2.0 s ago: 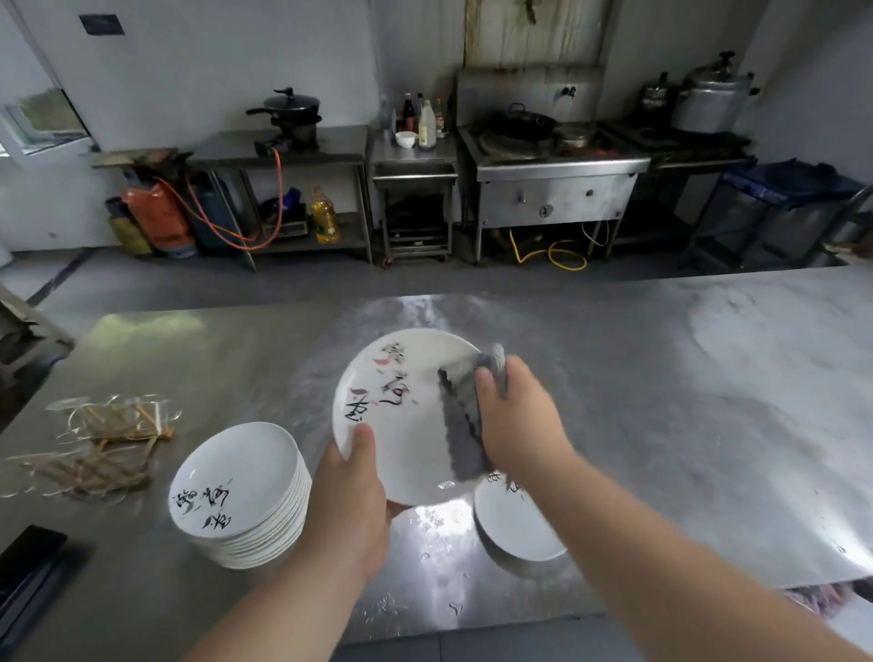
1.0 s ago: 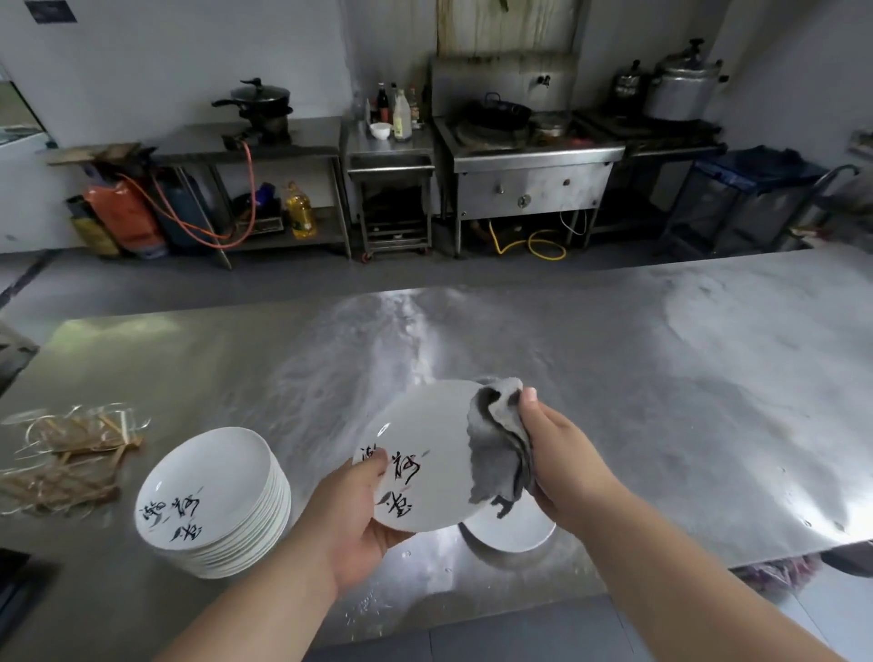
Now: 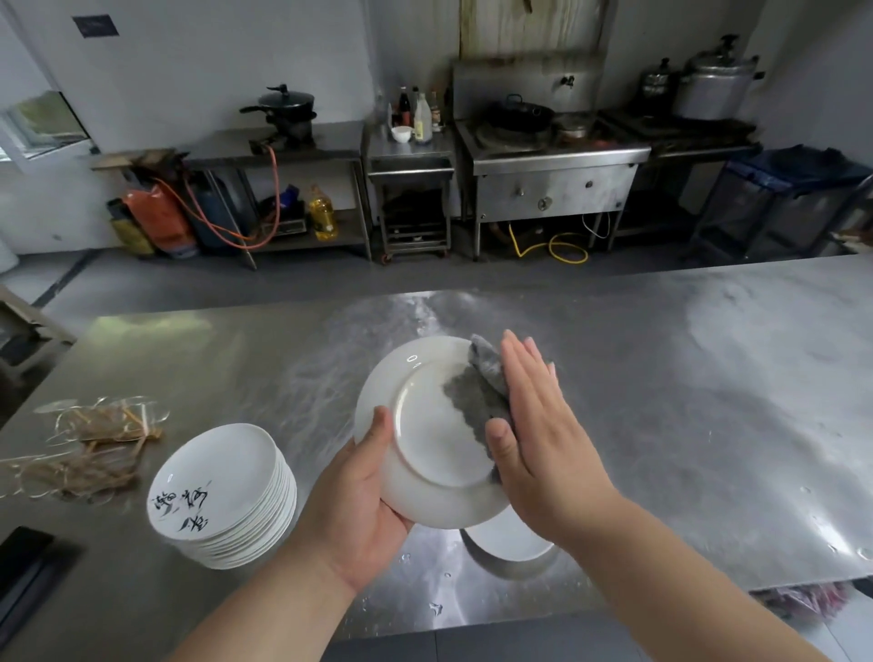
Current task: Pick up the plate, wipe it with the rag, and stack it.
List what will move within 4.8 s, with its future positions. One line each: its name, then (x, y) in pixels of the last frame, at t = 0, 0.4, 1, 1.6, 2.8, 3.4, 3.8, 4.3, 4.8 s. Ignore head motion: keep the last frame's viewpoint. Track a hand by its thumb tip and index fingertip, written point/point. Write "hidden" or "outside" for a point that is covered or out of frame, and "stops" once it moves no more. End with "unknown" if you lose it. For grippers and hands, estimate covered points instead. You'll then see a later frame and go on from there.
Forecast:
white plate with black calligraphy: (439, 431) (418, 418) (430, 488) (431, 490) (429, 397) (414, 395) (412, 367) (423, 413) (419, 383)
gray rag: (477, 393) (387, 481) (408, 467) (407, 466) (442, 439) (425, 428) (424, 397) (468, 405) (432, 397)
left hand: (388, 403)/(427, 396) (361, 399)/(429, 413) (392, 432)/(425, 432) (388, 429)/(422, 423) (382, 385)/(443, 392) (390, 387)/(437, 387) (392, 367)/(434, 369) (357, 365)/(410, 368) (381, 369)/(429, 368)
right hand: (485, 412)/(502, 343) (400, 529)/(392, 428) (410, 445)/(427, 367) (388, 405)/(384, 349) (455, 424)/(484, 368) (436, 410)/(466, 357) (421, 404)/(462, 344) (455, 343)/(451, 322) (443, 387)/(445, 357)

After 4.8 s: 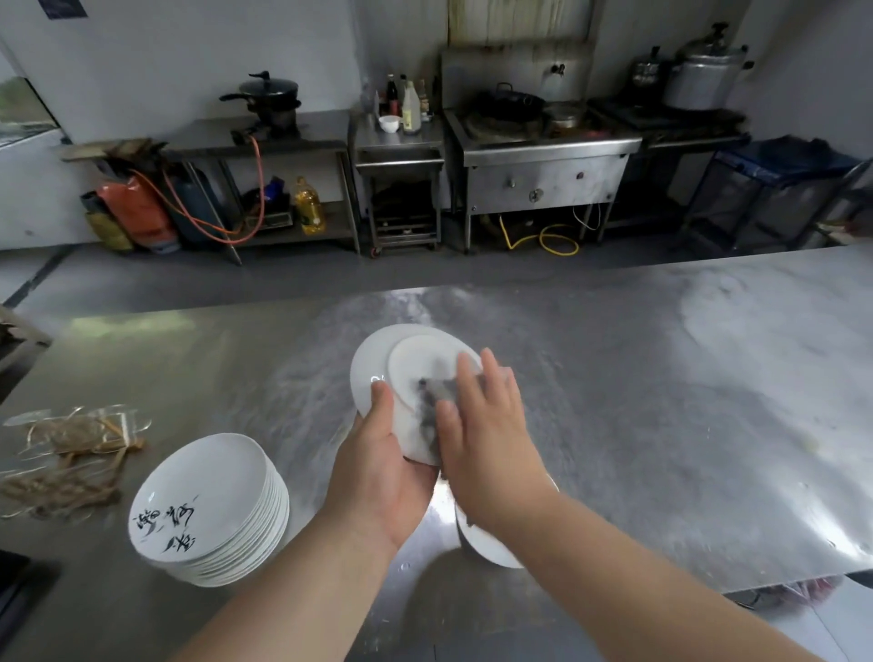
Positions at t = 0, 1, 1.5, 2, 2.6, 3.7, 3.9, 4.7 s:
white plate with black calligraphy: (420, 394) (523, 472) (509, 506) (516, 507) stops
white plate with black calligraphy: (198, 497) (198, 497) (198, 497) (198, 497) (202, 494) (277, 425) (315, 415) (415, 436)
gray rag: (434, 410) (597, 501) (556, 492) (532, 479) (247, 480) (269, 393) (313, 414) (391, 435)
left hand: (379, 380)/(430, 377) (450, 438)/(484, 464) (456, 497)/(440, 492) (443, 482)/(427, 484) (116, 496)/(108, 514) (210, 448)/(224, 405) (249, 448)/(267, 396) (359, 483)/(386, 422)
right hand: (446, 400)/(446, 365) (585, 440)/(570, 478) (562, 495)/(552, 495) (532, 476)/(532, 476) (239, 480)/(239, 477) (260, 398)/(287, 375) (255, 461)/(306, 387) (368, 507)/(350, 440)

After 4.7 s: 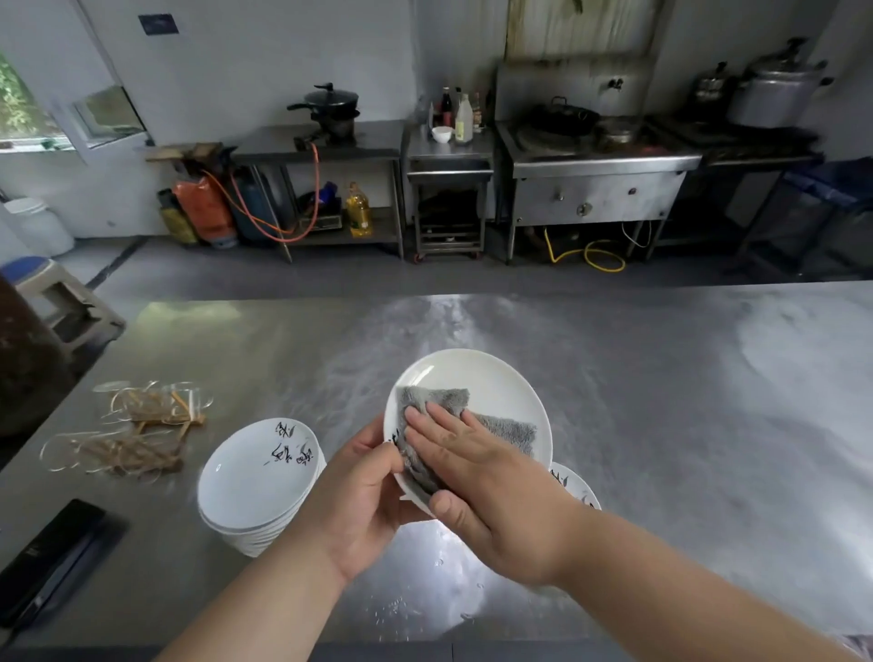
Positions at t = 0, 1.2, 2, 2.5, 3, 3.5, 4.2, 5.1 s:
white plate with black calligraphy: (468, 433) (472, 399) (521, 475) (494, 452) (473, 415) (471, 392) (460, 420) (458, 420)
gray rag: (450, 427) (484, 463) (507, 436) (523, 427) (521, 436) (500, 464) (502, 456) (491, 479)
left hand: (417, 470)/(444, 415) (438, 435)/(446, 394) (463, 440)/(498, 411) (428, 403)/(458, 379) (409, 414)/(432, 383) (407, 409)/(417, 377) (387, 387)/(411, 404) (389, 402)/(400, 408)
right hand: (428, 491)/(410, 428) (464, 545)/(479, 447) (478, 377)/(471, 351) (511, 363)/(530, 370) (543, 382)/(548, 403) (533, 421)/(529, 443) (523, 407)/(532, 436) (506, 441)/(520, 465)

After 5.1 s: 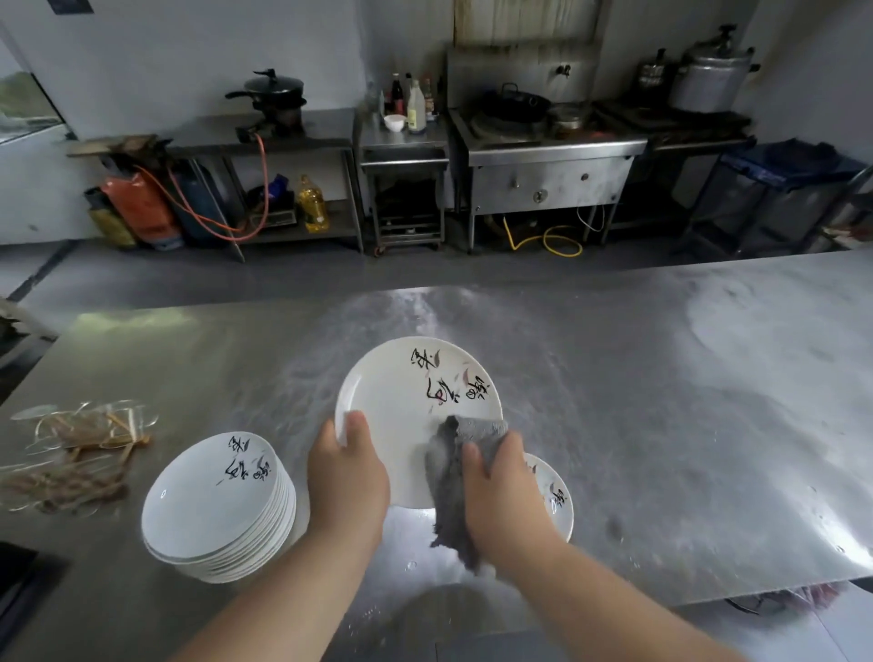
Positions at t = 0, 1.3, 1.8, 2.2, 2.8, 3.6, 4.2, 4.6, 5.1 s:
white plate with black calligraphy: (419, 422) (471, 467) (445, 437) (435, 431) (441, 462) (441, 452) (432, 405) (453, 437) (436, 392)
gray rag: (456, 480) (518, 454) (463, 435) (449, 425) (461, 469) (486, 448) (456, 467) (502, 425) (478, 423)
left hand: (343, 409)/(357, 414) (420, 443)/(435, 430) (403, 419)/(425, 399) (396, 410)/(421, 390) (410, 429)/(431, 402) (403, 411)/(441, 415) (405, 401)/(439, 399) (397, 399)/(436, 398) (388, 385)/(416, 371)
right hand: (469, 440)/(484, 463) (531, 412)/(504, 433) (448, 479)/(469, 398) (439, 456)/(458, 381) (450, 419)/(446, 365) (457, 379)/(448, 347) (471, 419)/(500, 372) (470, 364)/(456, 334) (490, 361)/(510, 321)

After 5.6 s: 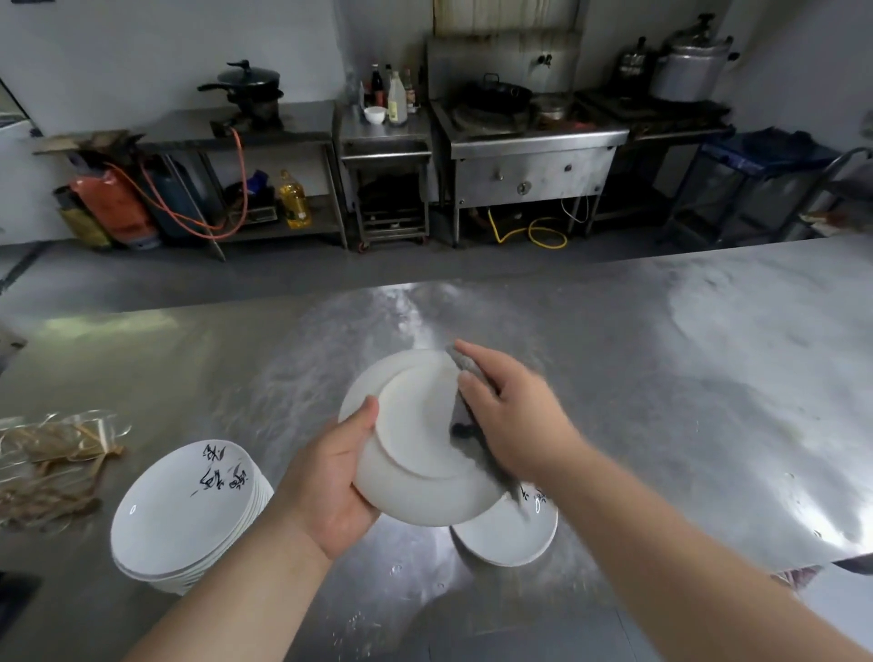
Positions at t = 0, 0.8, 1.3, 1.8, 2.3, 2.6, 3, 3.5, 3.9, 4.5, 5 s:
white plate with black calligraphy: (428, 437) (480, 436) (514, 461) (507, 495) (501, 499) (503, 502) (510, 500) stops
white plate with black calligraphy: (183, 505) (183, 505) (183, 505) (183, 505) (183, 505) (183, 505) (183, 505) (185, 503) (183, 500) (220, 498) (328, 499)
gray rag: (471, 416) (547, 467) (596, 502) (583, 523) (558, 512) (568, 524) (397, 471) (256, 504) (258, 503) (239, 455) (347, 453)
left hand: (378, 400)/(415, 395) (445, 419)/(463, 412) (477, 427)/(487, 449) (460, 485)/(450, 497) (458, 489)/(439, 487) (459, 497)/(441, 489) (282, 459)/(276, 446) (120, 526)/(99, 544) (118, 521)/(97, 549) (162, 536)/(192, 470) (269, 537)/(306, 466)
right hand: (465, 376)/(461, 338) (555, 416)/(546, 416) (579, 434)/(564, 464) (559, 498)/(561, 485) (553, 505)/(557, 488) (560, 501)/(565, 495) (376, 445)/(384, 438) (231, 486)/(256, 465) (244, 492)/(251, 474) (245, 444)/(239, 410) (280, 507)/(313, 422)

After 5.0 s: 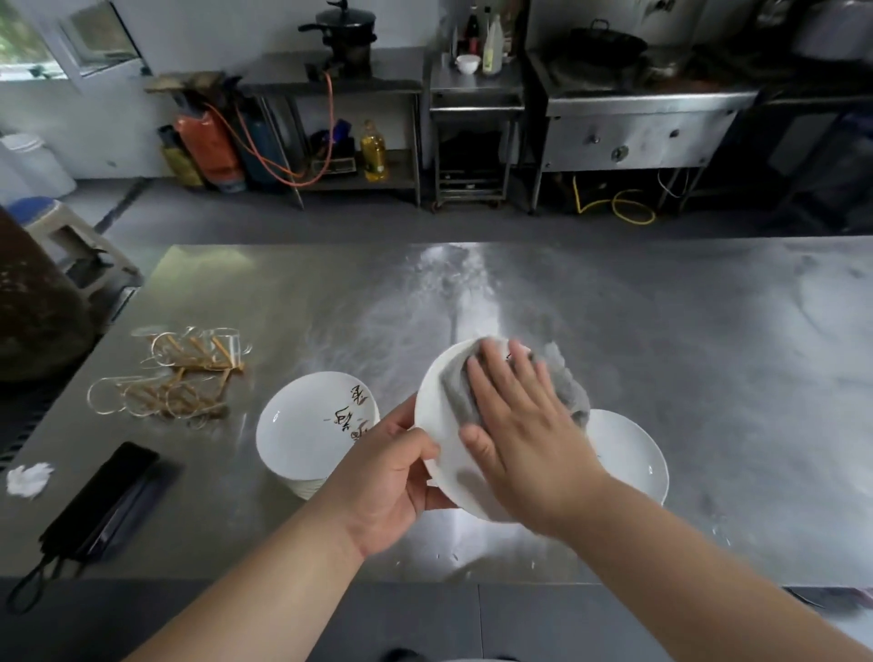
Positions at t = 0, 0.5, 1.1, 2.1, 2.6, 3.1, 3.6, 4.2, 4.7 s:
white plate with black calligraphy: (494, 429) (565, 444) (553, 428) (540, 425) (558, 438) (577, 463) (559, 433) (575, 415) (584, 411)
gray rag: (518, 388) (608, 405) (606, 462) (578, 462) (598, 418) (619, 394) (622, 405) (631, 362) (640, 337)
left hand: (440, 454)/(470, 395) (521, 480)/(540, 414) (512, 470)/(527, 408) (496, 462)/(506, 404) (503, 451)/(535, 413) (519, 463)/(545, 421) (506, 453)/(530, 407) (528, 455)/(542, 397) (549, 463)/(557, 409)
right hand: (462, 427)/(475, 355) (535, 451)/(541, 362) (539, 571)/(526, 450) (563, 511)/(559, 416) (591, 454)/(589, 379) (612, 386)/(621, 400) (621, 421)/(611, 368) (624, 372)/(664, 330) (625, 351)/(629, 368)

